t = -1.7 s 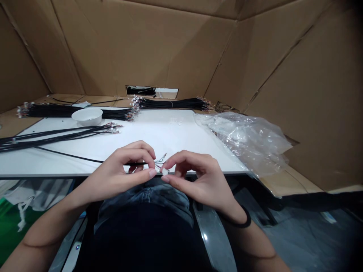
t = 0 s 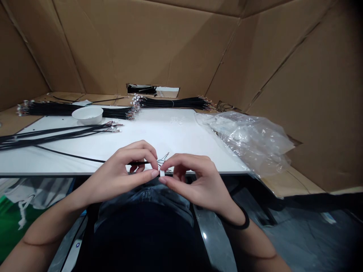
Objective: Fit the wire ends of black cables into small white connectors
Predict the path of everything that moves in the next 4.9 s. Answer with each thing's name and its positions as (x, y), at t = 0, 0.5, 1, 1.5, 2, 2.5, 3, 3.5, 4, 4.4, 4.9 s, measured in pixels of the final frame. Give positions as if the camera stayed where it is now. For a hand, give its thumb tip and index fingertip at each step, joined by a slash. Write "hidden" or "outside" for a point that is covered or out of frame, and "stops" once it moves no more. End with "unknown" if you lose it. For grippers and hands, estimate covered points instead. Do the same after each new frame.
small white connector: (162, 173) (159, 176) (161, 171) (168, 167) (168, 169) hidden hidden hidden hidden hidden hidden
left hand: (159, 171)/(157, 177) (157, 171)/(155, 178) (153, 168)/(159, 168) (154, 163)/(158, 163) (154, 161)/(154, 162) (150, 163)/(160, 168) (160, 169)/(157, 174) (160, 169)/(154, 175) (157, 166)/(154, 172) stops
right hand: (161, 177)/(161, 174) (157, 179)/(157, 176) (164, 178)/(166, 170) (171, 169)/(172, 173) (170, 171)/(168, 176) (163, 175)/(162, 182) (168, 170)/(170, 173) (164, 163)/(165, 171) (166, 168)/(160, 166) (165, 167)/(164, 172) (158, 164)/(164, 172)

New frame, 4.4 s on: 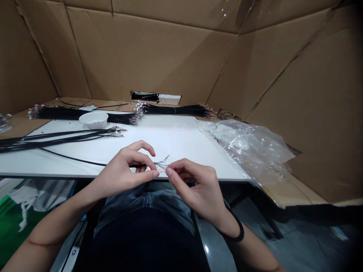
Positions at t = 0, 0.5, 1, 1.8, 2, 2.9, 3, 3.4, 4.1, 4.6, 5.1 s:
small white connector: hidden hidden hidden (157, 176) (156, 173) (162, 166) (161, 167) (160, 168) stops
right hand: (167, 171)/(166, 176) (161, 169)/(166, 176) (160, 167)/(164, 175) (158, 176)/(157, 177) (161, 178)/(151, 169) (160, 166)/(159, 165) (159, 166)/(158, 166) (160, 170)/(154, 167) stops

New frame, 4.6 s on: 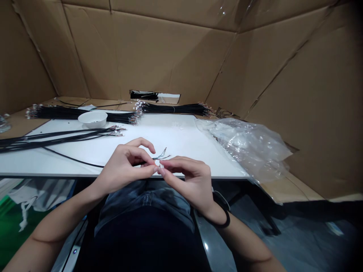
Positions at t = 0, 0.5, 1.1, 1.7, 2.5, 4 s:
small white connector: (159, 164) (158, 164) (158, 164) (156, 166) (154, 166) (165, 170)
left hand: (158, 168)/(156, 171) (157, 169)/(154, 171) (159, 169)/(153, 172) (157, 170)/(149, 176) (153, 171)/(150, 174) (155, 165)/(151, 164)
right hand: (159, 169)/(156, 166) (158, 170)/(155, 166) (156, 171)/(155, 165) (155, 171)/(153, 166) (156, 170)/(151, 168) (168, 165)/(163, 162)

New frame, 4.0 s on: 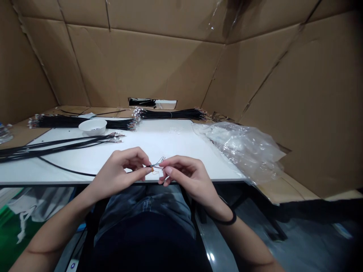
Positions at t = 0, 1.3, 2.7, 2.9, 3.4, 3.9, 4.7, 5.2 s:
left hand: (152, 169)/(148, 168) (140, 167)/(159, 177) (155, 171)/(158, 172) (154, 170)/(159, 170) (159, 172)/(161, 174) (159, 171)/(160, 173) (159, 177)/(160, 179) (157, 177)/(158, 181)
right hand: (163, 168)/(159, 166) (168, 168)/(167, 172) (163, 172)/(162, 176) (162, 171)/(161, 175) (159, 171)/(161, 174) (161, 168)/(161, 174) (162, 175)/(159, 177) (169, 170)/(168, 171)

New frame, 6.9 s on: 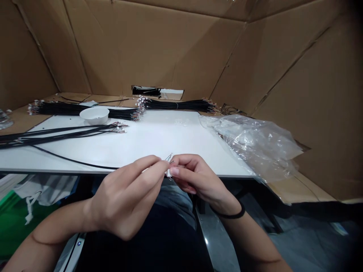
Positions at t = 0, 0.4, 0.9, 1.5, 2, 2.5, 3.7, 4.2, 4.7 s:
black cable with colored wire ends: (98, 166) (96, 168) (96, 167) (91, 170) (88, 175) (82, 173) (90, 179) (94, 180) (95, 181)
small white connector: (168, 173) (170, 174) (168, 176) (170, 174) (172, 173) (173, 172) (175, 177) (177, 185) (178, 188)
left hand: (153, 182)/(169, 181) (153, 181)/(167, 170) (157, 174)/(162, 177) (158, 167)/(162, 171) (165, 179)/(167, 178) (162, 172)/(166, 171) (158, 179)/(171, 181) unknown
right hand: (166, 173)/(170, 176) (165, 172)/(169, 175) (166, 172)/(171, 180) (167, 171)/(172, 180) (172, 170)/(175, 179) (172, 169)/(176, 178) (173, 175)/(174, 185) (179, 184)/(178, 189) (180, 188)/(181, 193)

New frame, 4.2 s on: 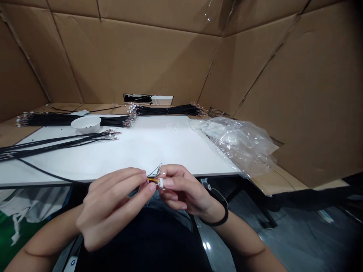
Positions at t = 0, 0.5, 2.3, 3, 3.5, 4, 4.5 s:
right hand: (161, 182)/(163, 187) (162, 185)/(165, 190) (160, 187)/(164, 192) (154, 187)/(161, 194) (158, 182)/(165, 189) (161, 178)/(165, 184) (161, 166)/(156, 170)

